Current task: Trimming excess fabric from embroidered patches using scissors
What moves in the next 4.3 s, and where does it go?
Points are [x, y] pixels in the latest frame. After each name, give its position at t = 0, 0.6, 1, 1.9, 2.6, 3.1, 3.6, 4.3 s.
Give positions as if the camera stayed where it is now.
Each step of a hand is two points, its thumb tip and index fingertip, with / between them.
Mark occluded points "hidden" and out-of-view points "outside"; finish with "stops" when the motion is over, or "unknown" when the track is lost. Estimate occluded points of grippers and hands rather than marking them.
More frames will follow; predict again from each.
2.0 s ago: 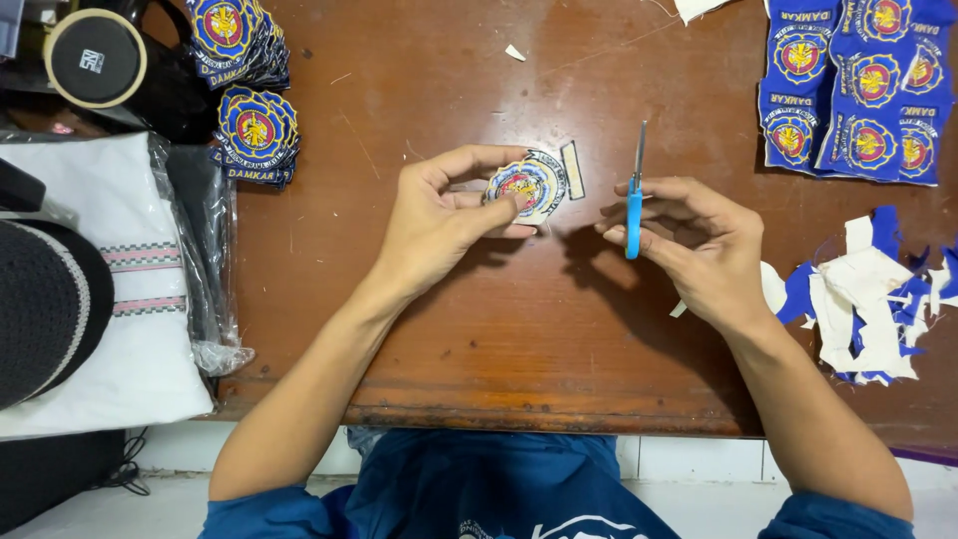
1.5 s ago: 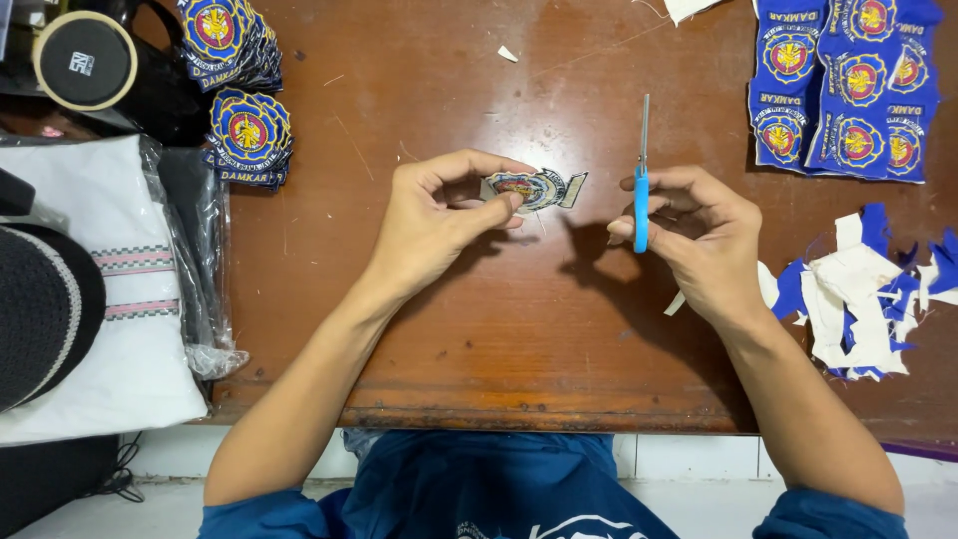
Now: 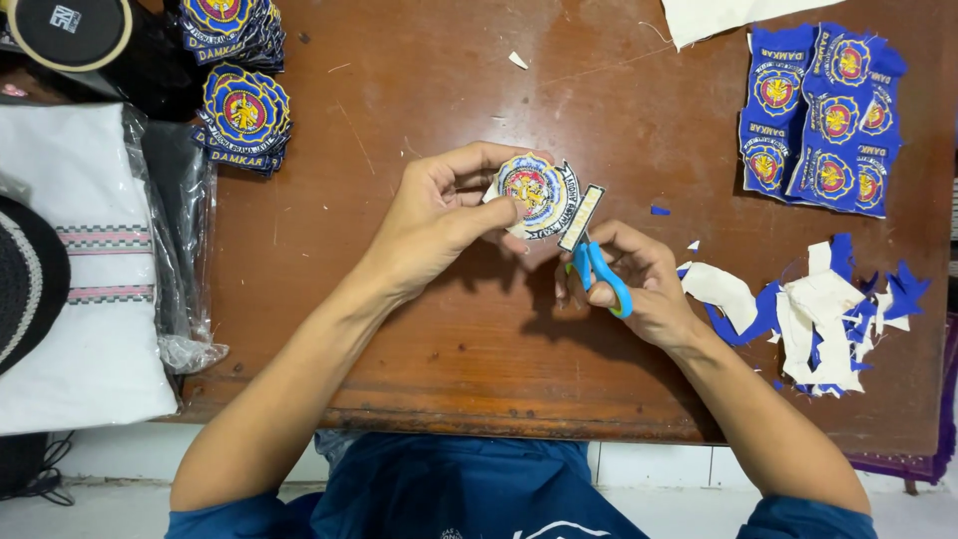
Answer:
embroidered DAMKAR patch: [540, 198] [527, 213] [524, 215] [520, 227] stops
blue-handled scissors: [588, 255] [586, 267] [583, 268] [586, 279] stops
left hand: [530, 206]/[543, 155] [545, 214]/[535, 200] [548, 216]/[535, 203] [551, 242]/[525, 237] [542, 230]/[523, 242] [542, 232]/[525, 241] [548, 224]/[537, 231] [550, 224]/[526, 239]
right hand: [584, 295]/[572, 252] [584, 321]/[564, 264] [575, 327]/[558, 267] [583, 331]/[570, 275] [607, 319]/[570, 291] [587, 325]/[564, 284] [584, 321]/[567, 282] [584, 325]/[579, 277]

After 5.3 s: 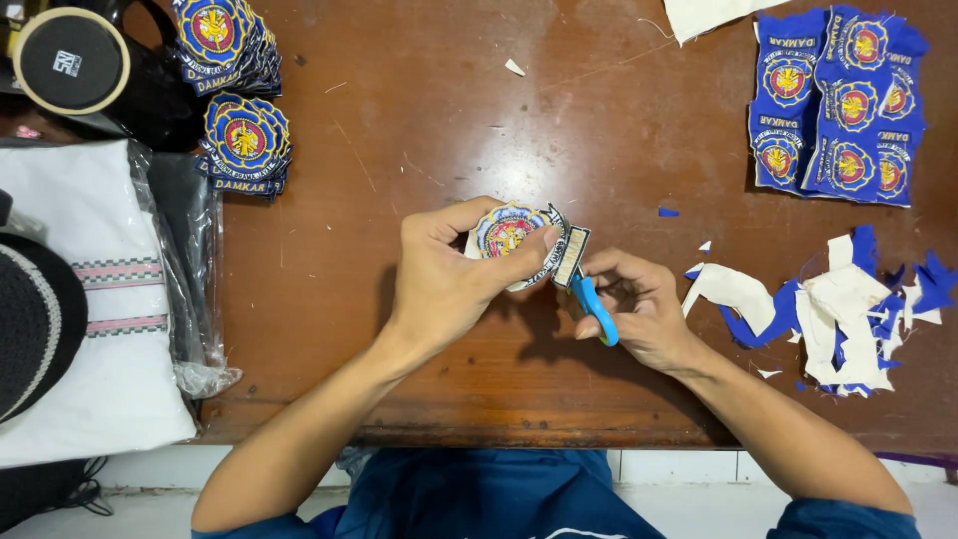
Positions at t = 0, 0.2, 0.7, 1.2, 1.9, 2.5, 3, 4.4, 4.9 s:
left hand: [554, 235]/[540, 246] [555, 233]/[541, 244] [555, 235]/[541, 232] [559, 236]/[543, 233] [561, 239]/[544, 233] [558, 239]/[543, 226] [572, 241]/[558, 229] [571, 261]/[560, 246] [556, 259]/[546, 242]

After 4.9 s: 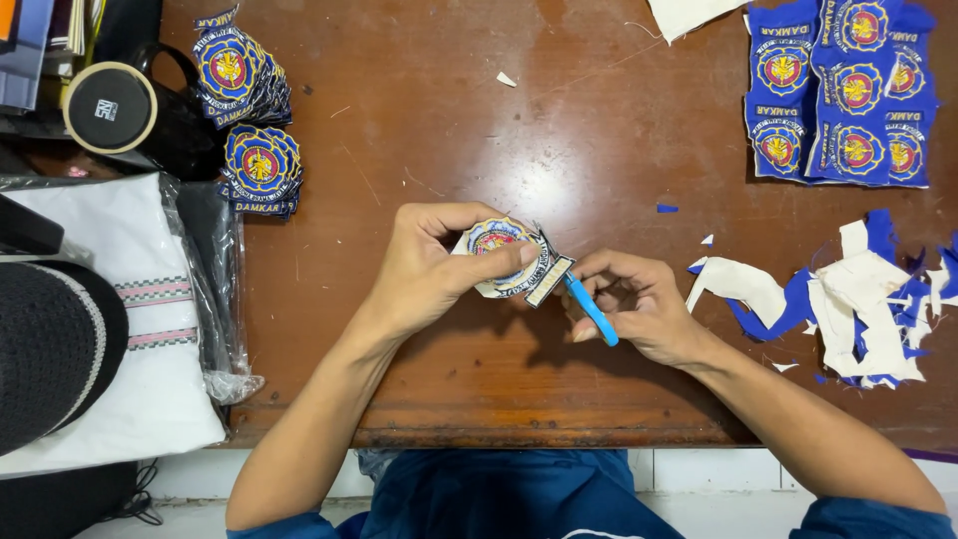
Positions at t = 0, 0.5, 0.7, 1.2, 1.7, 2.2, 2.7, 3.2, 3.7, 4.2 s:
embroidered DAMKAR patch: [509, 259] [510, 260] [509, 259] [506, 259] [508, 260] [510, 268] [508, 268] [504, 259] [498, 197] [510, 198]
blue-handled scissors: [575, 284] [575, 286] [575, 284] [572, 283] [577, 291] [577, 291] [577, 289] [601, 260] [614, 243] [588, 289]
left hand: [540, 258]/[531, 243] [540, 258]/[531, 245] [540, 258]/[531, 243] [537, 257]/[528, 242] [536, 259]/[531, 243] [542, 270]/[538, 252] [543, 272]/[539, 253] [527, 262]/[522, 245] [516, 231]/[503, 198] [507, 230]/[501, 203]
right hand: [566, 334]/[564, 281] [568, 335]/[566, 282] [566, 332]/[564, 280] [567, 328]/[566, 282] [577, 343]/[569, 287] [574, 344]/[564, 288] [572, 338]/[567, 289] [593, 304]/[585, 260] [604, 290]/[598, 246] [586, 341]/[578, 290]

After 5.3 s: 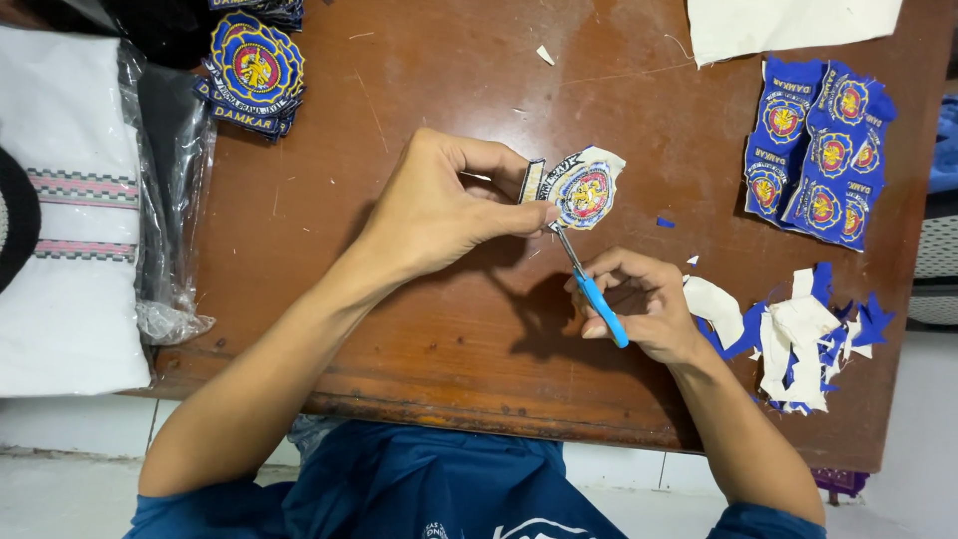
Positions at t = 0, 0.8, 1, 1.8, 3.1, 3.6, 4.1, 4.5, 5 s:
embroidered DAMKAR patch: [575, 192] [573, 190] [572, 191] [573, 189] [548, 195] [588, 194] [569, 207] [560, 229] [561, 233]
blue-handled scissors: [587, 284] [584, 283] [585, 282] [585, 286] [652, 229] [627, 237] [599, 267] [598, 278] [598, 280]
left hand: [550, 219]/[548, 193] [552, 218]/[549, 195] [551, 220]/[549, 197] [552, 221]/[548, 195] [549, 190]/[548, 176] [551, 182]/[604, 158] [594, 190]/[567, 86] [579, 214]/[565, 182] [591, 231]/[577, 198]
right hand: [578, 333]/[581, 284] [576, 329]/[579, 284] [573, 330]/[577, 284] [574, 331]/[575, 285] [612, 259]/[638, 225] [603, 283]/[617, 243] [583, 313]/[592, 263] [583, 323]/[592, 272] [580, 325]/[587, 274]

